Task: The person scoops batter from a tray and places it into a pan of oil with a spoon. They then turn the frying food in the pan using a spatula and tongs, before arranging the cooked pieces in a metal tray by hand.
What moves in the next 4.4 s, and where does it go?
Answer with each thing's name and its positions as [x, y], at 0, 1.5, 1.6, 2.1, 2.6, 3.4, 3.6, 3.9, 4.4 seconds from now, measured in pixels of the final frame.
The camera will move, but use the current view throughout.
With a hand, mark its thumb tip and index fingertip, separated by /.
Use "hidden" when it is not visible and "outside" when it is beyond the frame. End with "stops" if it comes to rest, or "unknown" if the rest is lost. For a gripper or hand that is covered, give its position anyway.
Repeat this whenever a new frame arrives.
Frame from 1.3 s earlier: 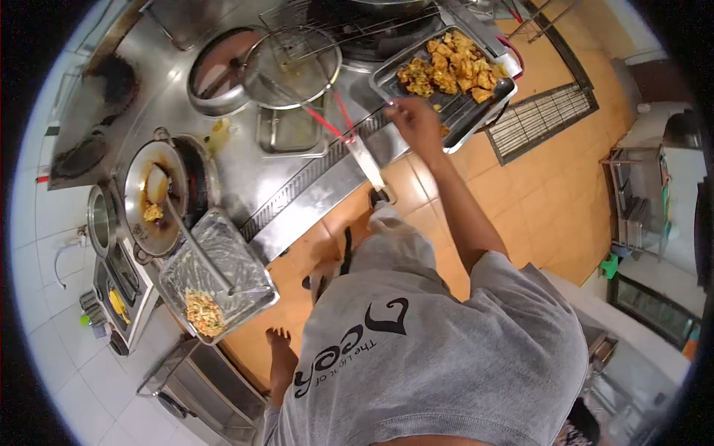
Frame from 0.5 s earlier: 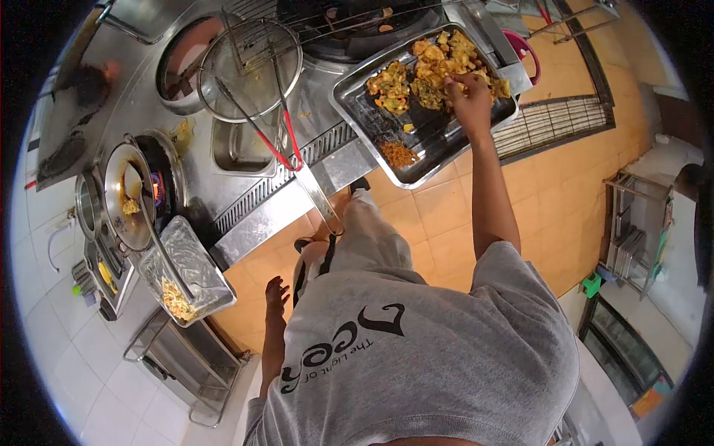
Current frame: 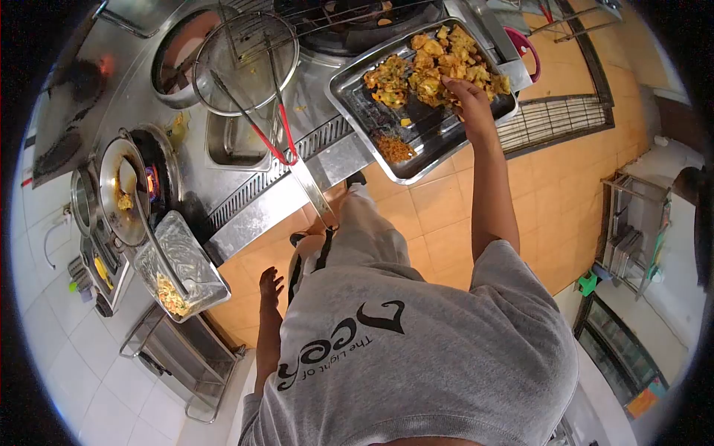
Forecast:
long metal spatula: [150, 234] [150, 234] [150, 234] [138, 231] [131, 248] [122, 245] [122, 228] [106, 224] [123, 205]
small golden fritter: [125, 202] [125, 202] [125, 202] [125, 202] [115, 233] [104, 264] [104, 264] [97, 255] [119, 224]
left hand: [272, 271]/[274, 267] [245, 295]/[246, 292] [234, 302]/[236, 298] [155, 307]/[157, 304] stops
right hand: [447, 81]/[442, 81] [266, 194]/[259, 177] [217, 240]/[205, 228] [168, 277]/[161, 256] [172, 298]/[153, 284] [114, 296]/[117, 276] [110, 279]/[114, 256] [96, 279]/[97, 259] [152, 258]/[130, 250]

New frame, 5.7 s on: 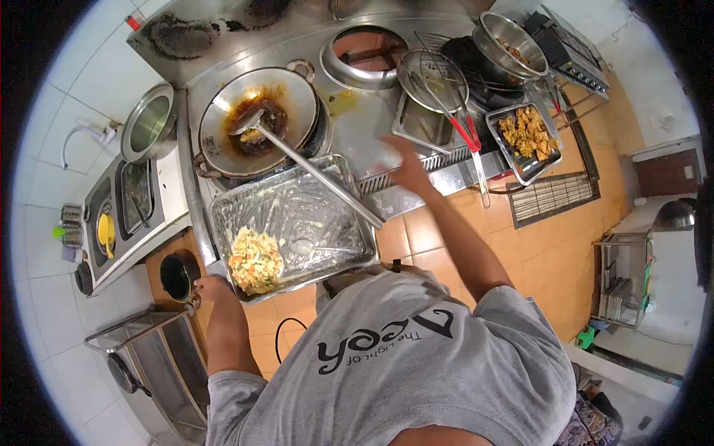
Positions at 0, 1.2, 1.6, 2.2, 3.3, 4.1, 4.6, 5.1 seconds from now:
red-handled metal tongs: [455, 113] [293, 168] [284, 150] [279, 131] [276, 127] [271, 134] [265, 145] [273, 151]
small golden fritter: [252, 135] [252, 135] [252, 135] [250, 133] [244, 135] [238, 138] [231, 150] [236, 147]
right hand: [377, 167]/[384, 138] [316, 178]/[313, 165] [313, 162]/[316, 143] [304, 133]/[300, 117] [294, 128]/[302, 134] [287, 139]/[294, 141] [290, 145]/[294, 148] [293, 155]/[299, 139]

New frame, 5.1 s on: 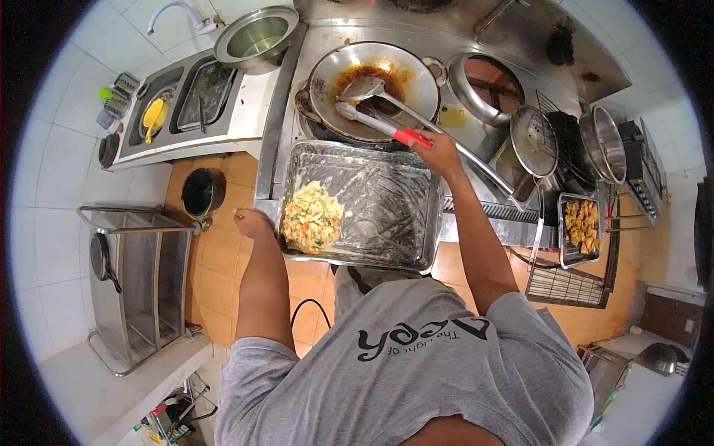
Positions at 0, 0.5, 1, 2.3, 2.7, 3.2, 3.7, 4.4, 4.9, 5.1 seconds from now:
red-handled metal tongs: [390, 129] [398, 132] [410, 149] [393, 157] [391, 156] [430, 155] [547, 199] [571, 243] [598, 282] [602, 267]
small golden fritter: [351, 105] [360, 104] [361, 112] [339, 118] [338, 118] [364, 99] [529, 151] [529, 140] stops
left hand: [234, 209]/[239, 212] [234, 209]/[239, 213] [234, 208]/[239, 212] [236, 207]/[246, 214] [234, 206]/[242, 213] [233, 205]/[241, 213] [232, 208]/[239, 218] [232, 211]/[240, 222] [259, 267]/[265, 269] [354, 284]/[355, 288]
right hand: [410, 144]/[418, 132] [418, 147]/[421, 137] [436, 161]/[433, 160] [418, 164]/[406, 171] [417, 166]/[403, 174] [464, 175]/[449, 178] [554, 219]/[547, 220] [576, 274]/[565, 273] [600, 302]/[606, 295] [607, 286]/[611, 277]

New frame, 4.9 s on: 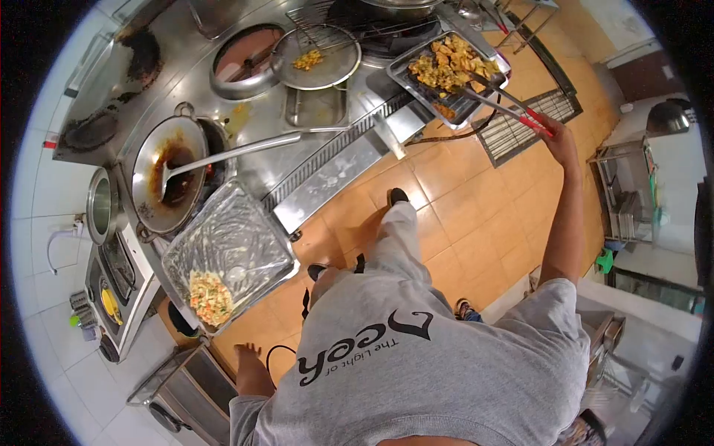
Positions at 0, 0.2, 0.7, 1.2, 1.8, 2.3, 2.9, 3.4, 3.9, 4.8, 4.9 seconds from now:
red-handled metal tongs: [513, 108] [509, 86] [533, 78] [522, 70] [512, 65] [515, 71] [503, 69] [504, 73] [505, 78] [490, 73] [492, 75]
golden vegetable fritter: [445, 80] [445, 80] [445, 80] [459, 95] [353, 53] [336, 55] stops
golden vegetable fritter: [423, 71] [423, 71] [423, 71] [423, 71] [423, 71] [427, 75] [423, 66] [333, 65] [324, 68] stops
golden vegetable fritter: hidden [426, 61] [426, 61] [426, 61] [426, 61] [426, 61] [426, 61] [426, 61] [426, 61] [292, 39] [301, 45]
left hand: [234, 343]/[242, 340] [292, 305]/[300, 305] [458, 79]/[450, 69] [460, 88]/[457, 82] [362, 40]/[356, 32] [427, 68]/[425, 62] [424, 59]/[424, 47] [372, 62]/[365, 50] [425, 70]/[421, 53] [301, 40]/[282, 25] [303, 42]/[286, 30]
right hand: [536, 127]/[539, 113] [534, 102]/[531, 87] [556, 101]/[552, 92] [546, 98]/[540, 91] [535, 96]/[529, 88] [539, 103]/[533, 96] [531, 100]/[524, 93] [529, 101]/[523, 94] [534, 110]/[527, 104] [520, 102]/[514, 97] [523, 105]/[516, 100]

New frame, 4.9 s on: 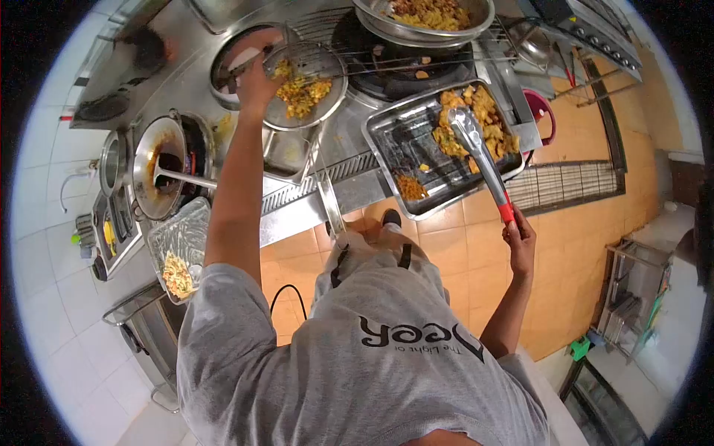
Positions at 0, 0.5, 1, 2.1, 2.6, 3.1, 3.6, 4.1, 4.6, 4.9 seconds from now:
red-handled metal tongs: [489, 171] [510, 156] [519, 165] [488, 158] [461, 169] [449, 168] [456, 166] stops
metal spoon: hidden hidden hidden hidden hidden hidden [185, 286] [193, 277] [202, 270] [198, 267]
golden vegetable fritter: [447, 142] [446, 140] [448, 145] [269, 103] [297, 101] hidden hidden hidden hidden hidden
left hand: [276, 75]/[261, 58] [444, 139]/[435, 126] [445, 138]/[437, 133] [259, 104]/[250, 96] [317, 176]/[319, 161] [269, 234]/[262, 218] [141, 315]/[139, 310] [144, 282]/[143, 279] [146, 274]/[142, 270] [148, 273]/[144, 270]
right hand: [510, 222]/[512, 207] [530, 206]/[528, 191] [533, 214]/[532, 201] [509, 208]/[509, 192] [482, 205]/[492, 184] [465, 199]/[477, 172] [271, 236]/[256, 226] [210, 279]/[211, 273] [214, 271]/[214, 268] [205, 270]/[202, 261]

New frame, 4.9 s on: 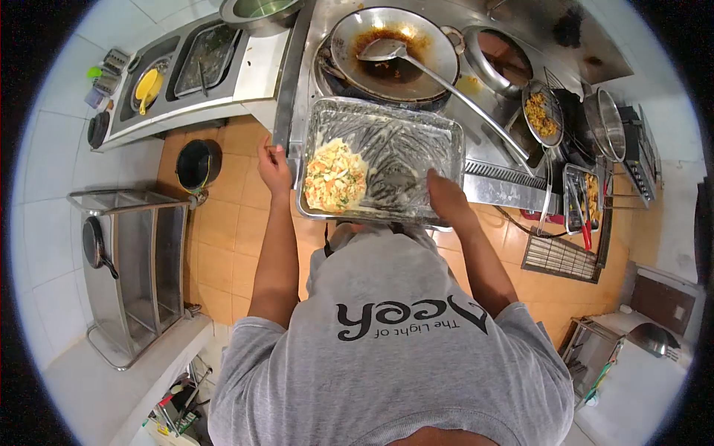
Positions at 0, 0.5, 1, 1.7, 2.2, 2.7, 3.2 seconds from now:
metal spoon: [417, 184] [362, 150] [392, 180] [372, 186] stops
left hand: [279, 146]/[270, 138] [296, 146]/[290, 135] [291, 144]/[280, 130] [320, 234]/[319, 232] [440, 241]/[432, 238] [439, 247]/[431, 246] [572, 242]/[566, 246]
right hand: [433, 193]/[431, 181] [369, 142]/[365, 137] [426, 203]/[426, 193] [586, 234]/[588, 230] [574, 221]/[577, 212] stops

